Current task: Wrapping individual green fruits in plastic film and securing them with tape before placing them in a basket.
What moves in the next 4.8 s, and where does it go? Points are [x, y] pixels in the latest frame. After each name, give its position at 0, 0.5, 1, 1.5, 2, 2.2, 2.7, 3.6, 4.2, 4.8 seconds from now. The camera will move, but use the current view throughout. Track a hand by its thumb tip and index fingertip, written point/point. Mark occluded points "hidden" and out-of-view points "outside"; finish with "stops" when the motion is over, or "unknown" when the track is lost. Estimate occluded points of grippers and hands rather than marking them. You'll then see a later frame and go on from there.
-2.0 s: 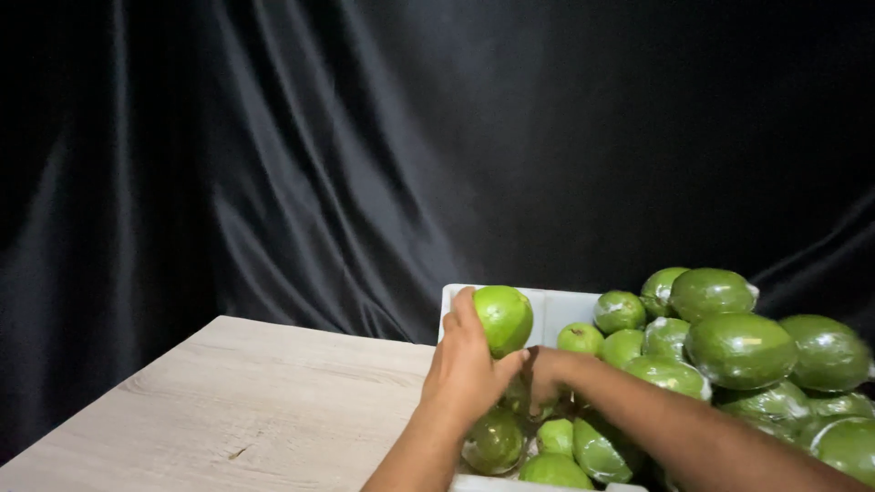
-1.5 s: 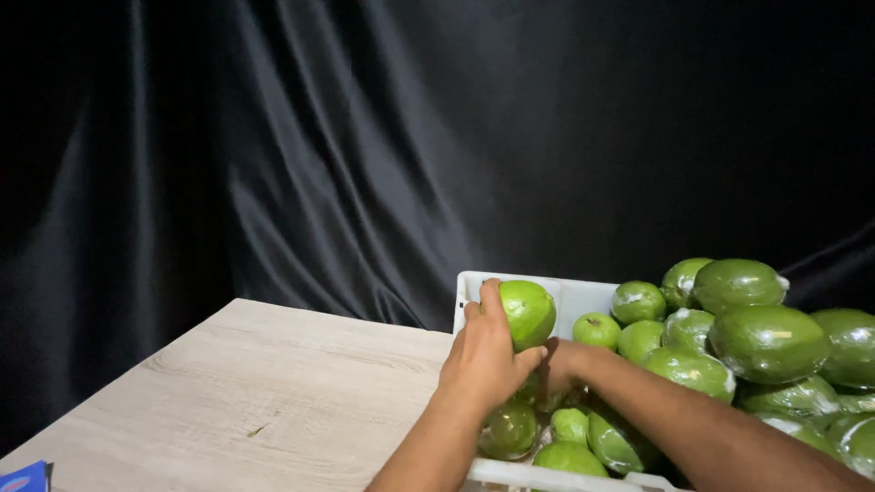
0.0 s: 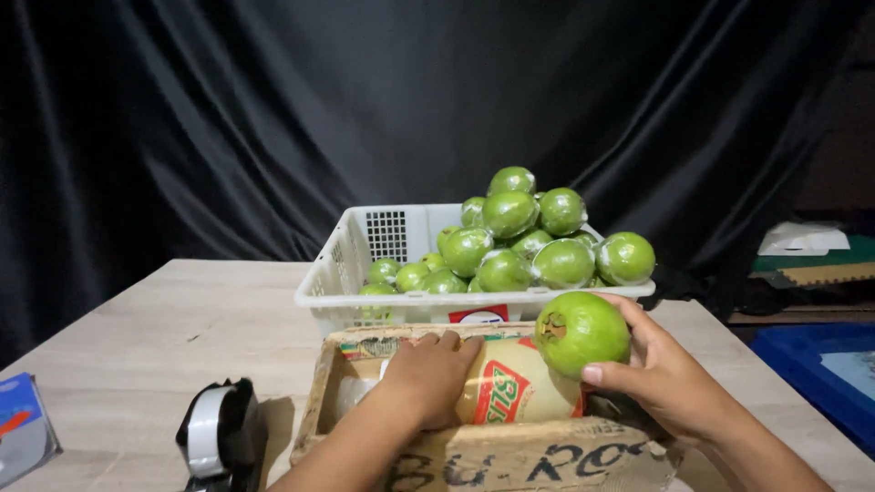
green guava with brown blossom end: [582, 336] [613, 370] [660, 354] [567, 353] [568, 336] [576, 316] [619, 269] [501, 366] [509, 358] [500, 371]
roll of plastic film: [485, 383] [477, 386] [480, 388] [481, 396] [484, 393] [480, 399] [449, 424] stops
left hand: [458, 421]/[478, 339] [459, 417]/[479, 364] [546, 360]/[538, 342] [530, 312]/[533, 321] [419, 368]/[412, 375] [418, 300]/[420, 310] [531, 311]/[549, 255] [566, 272]/[565, 275] [543, 419]/[540, 424] [502, 450]/[477, 399]
right hand: [581, 371]/[580, 302] [590, 420]/[610, 326] [643, 399]/[656, 309] [579, 385]/[535, 330] [577, 368]/[545, 318] [587, 348]/[559, 290] [646, 318]/[585, 232] [518, 353]/[500, 358] [586, 339]/[511, 349] [531, 373]/[501, 347]

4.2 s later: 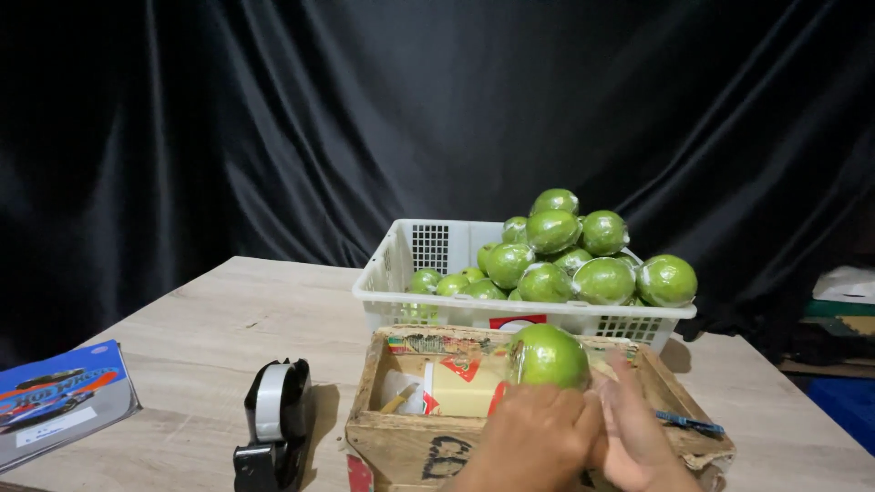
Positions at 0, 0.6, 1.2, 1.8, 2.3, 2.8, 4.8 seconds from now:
green guava with brown blossom end: [550, 361] [543, 368] [534, 386] [553, 403] [560, 431] [560, 464] hidden
blue utility knife: [686, 422] [686, 422] [686, 422] [686, 422] [686, 422] [686, 422] [563, 403]
left hand: [582, 417]/[579, 421] [541, 441]/[517, 396] [531, 358]/[544, 393] [566, 464]/[532, 360] [501, 431]/[490, 413] [529, 429]/[516, 455] unknown
right hand: [625, 350]/[549, 357] [574, 369]/[543, 347] [552, 419]/[555, 360] [617, 419]/[556, 428] [578, 458]/[582, 403] [602, 475]/[588, 448] [605, 408]/[603, 409]

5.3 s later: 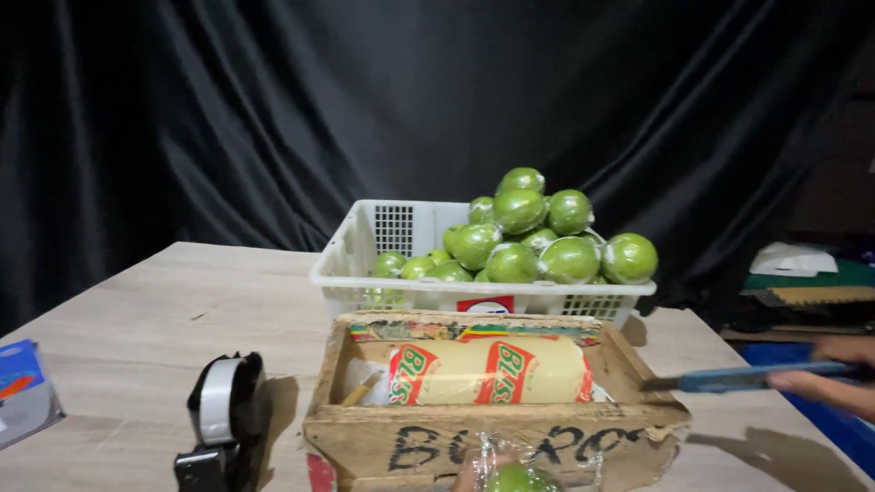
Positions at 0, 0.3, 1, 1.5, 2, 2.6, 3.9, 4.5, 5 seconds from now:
green guava with brown blossom end: hidden hidden [515, 255] [521, 242] [499, 271] [485, 283] [475, 289] [489, 297] [487, 282]
blue utility knife: [749, 377] [653, 349] [658, 373] [662, 397] stops
right hand: [747, 378]/[784, 390] [686, 357]/[703, 372] [568, 266]/[520, 279] [511, 245]/[518, 229] [476, 303]/[514, 236] [459, 323]/[489, 243] [451, 332]/[480, 252] [510, 288]/[467, 262] [544, 269]/[486, 253]

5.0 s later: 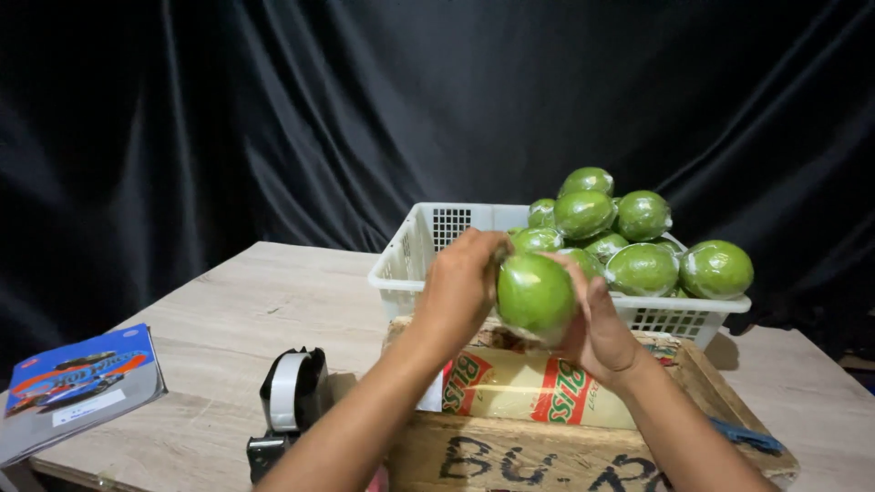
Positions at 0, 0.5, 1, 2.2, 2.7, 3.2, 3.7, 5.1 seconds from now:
green guava with brown blossom end: [535, 291] [527, 302] [539, 298] [563, 347] [538, 351] [514, 306] [485, 318] [266, 316]
left hand: [496, 248]/[509, 249] [485, 268]/[503, 263] [502, 252]/[523, 241] [555, 294]/[556, 286] [528, 297]/[535, 283] [480, 333]/[487, 319] [465, 343]/[446, 311] [285, 330]/[256, 315]
right hand: [597, 280]/[536, 261] [554, 316]/[544, 254] [601, 257]/[532, 263] [602, 301]/[523, 318] [562, 344]/[509, 308] [507, 341]/[517, 273] [479, 362]/[494, 281] [282, 426]/[287, 411]

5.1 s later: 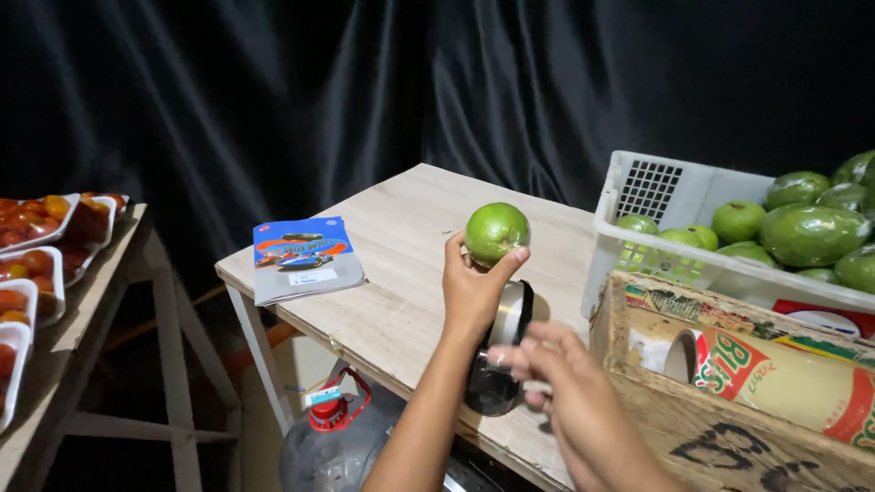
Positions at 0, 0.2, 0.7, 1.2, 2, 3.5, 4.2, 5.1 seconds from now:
green guava with brown blossom end: [498, 234] [499, 236] [502, 238] [489, 233] [734, 310] [761, 354] [814, 386] outside
left hand: [523, 253]/[480, 232] [524, 254]/[479, 233] [529, 258]/[478, 231] [511, 257]/[474, 230] [781, 376]/[719, 254] [786, 356]/[749, 297] [826, 386]/[777, 321] [865, 272]/outside
right hand: [525, 345]/[516, 331] [509, 386]/[507, 369] [485, 389]/[478, 392] [564, 431]/[545, 412] [772, 356]/[752, 251] [807, 388]/[785, 304] outside outside

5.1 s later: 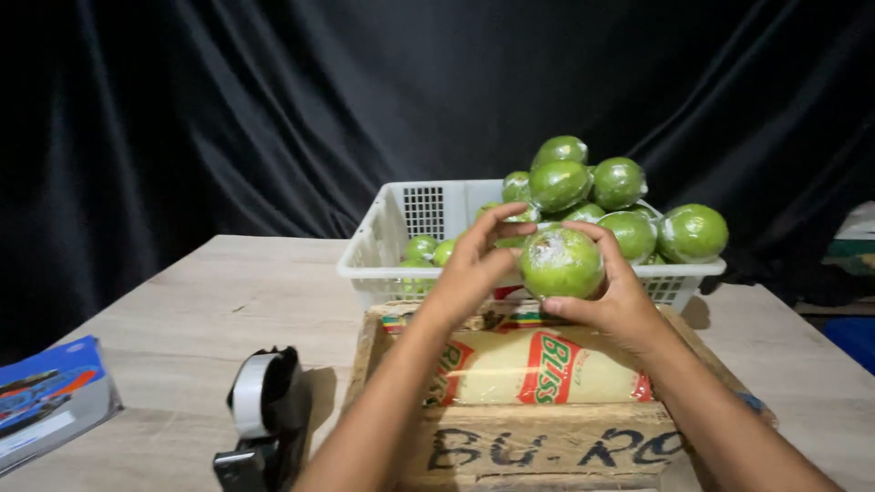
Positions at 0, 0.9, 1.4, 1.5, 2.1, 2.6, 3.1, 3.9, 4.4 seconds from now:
green guava with brown blossom end: [561, 265] [558, 283] [567, 277] [564, 280] [569, 277] [564, 283] [564, 285] [561, 294] [562, 298]
left hand: [517, 264]/[526, 204] [540, 255]/[548, 253] [527, 255]/[525, 225] [529, 257]/[528, 238] [515, 258]/[515, 242] [521, 259]/[522, 259] [519, 271]/[534, 264] [522, 248]/[527, 227] [539, 284]/[546, 265]
right hand: [543, 309]/[568, 222] [547, 329]/[557, 242] [552, 317]/[569, 232] [553, 320]/[569, 232] [556, 320]/[570, 237] [551, 331]/[558, 243] [551, 330]/[558, 244] [548, 340]/[554, 254] [547, 341]/[552, 257]

